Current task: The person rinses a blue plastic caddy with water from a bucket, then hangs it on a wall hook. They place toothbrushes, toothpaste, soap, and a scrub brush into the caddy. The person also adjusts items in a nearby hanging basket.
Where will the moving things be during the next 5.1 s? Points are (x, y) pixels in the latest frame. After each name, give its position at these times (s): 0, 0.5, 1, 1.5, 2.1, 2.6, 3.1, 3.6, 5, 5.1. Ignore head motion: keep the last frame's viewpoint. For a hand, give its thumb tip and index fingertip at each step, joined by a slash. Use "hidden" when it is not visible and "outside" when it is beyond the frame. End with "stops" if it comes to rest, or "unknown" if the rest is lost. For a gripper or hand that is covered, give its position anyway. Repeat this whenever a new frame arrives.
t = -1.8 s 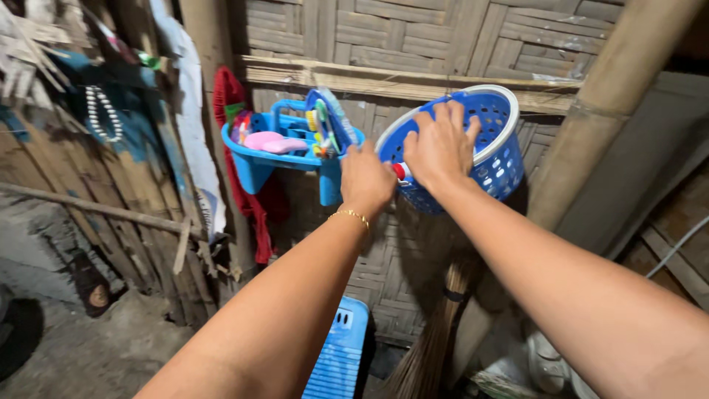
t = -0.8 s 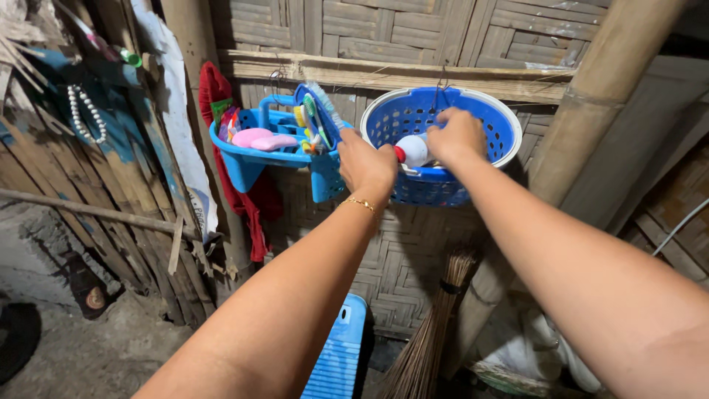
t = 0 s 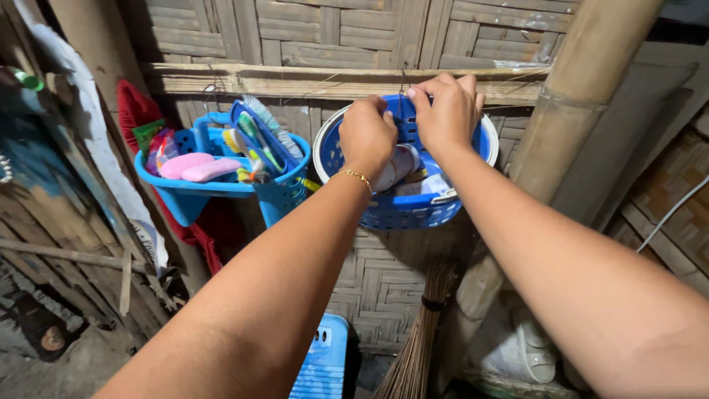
dark blue perforated basket with white handles: (407, 161) (406, 158) (408, 158) (409, 160) (404, 159) (398, 158) (398, 158) (399, 157) (390, 155) (389, 155)
left hand: (390, 114)/(384, 107) (396, 109)/(394, 105) (399, 108)/(407, 85) (393, 97)/(390, 88) (403, 97)/(407, 87) (408, 89)/(399, 92) (408, 91)/(402, 90) (397, 110)/(402, 89) (395, 114)/(359, 110) (391, 107)/(356, 105)
right hand: (412, 92)/(416, 94) (424, 86)/(424, 83) (421, 89)/(422, 89) (415, 94)/(422, 97) (429, 93)/(431, 93) (418, 95)/(422, 97) (422, 97)/(424, 100) (423, 95)/(426, 95) (412, 92)/(417, 98) (412, 92)/(416, 98)

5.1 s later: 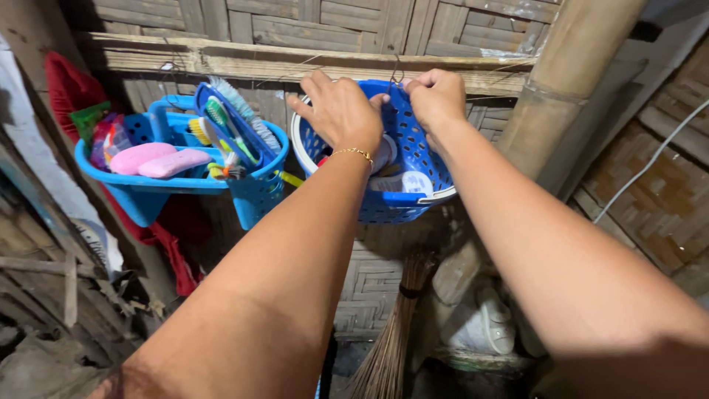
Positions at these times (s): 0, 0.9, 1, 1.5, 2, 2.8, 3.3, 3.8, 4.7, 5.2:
left hand: (386, 98)/(346, 95) (358, 90)/(339, 93) (356, 87)/(339, 92) (355, 101)/(344, 86) (388, 72)/(382, 75) (376, 78)/(381, 72) (373, 87)/(389, 83) (386, 82)/(392, 85) stops
right hand: (406, 82)/(410, 88) (403, 85)/(410, 83) (399, 90)/(406, 85) (396, 87)/(402, 83) (411, 98)/(419, 80) (408, 66)/(418, 91) (396, 84)/(406, 87) (401, 85)/(412, 79) (399, 82)/(407, 76) (393, 94)/(401, 79)

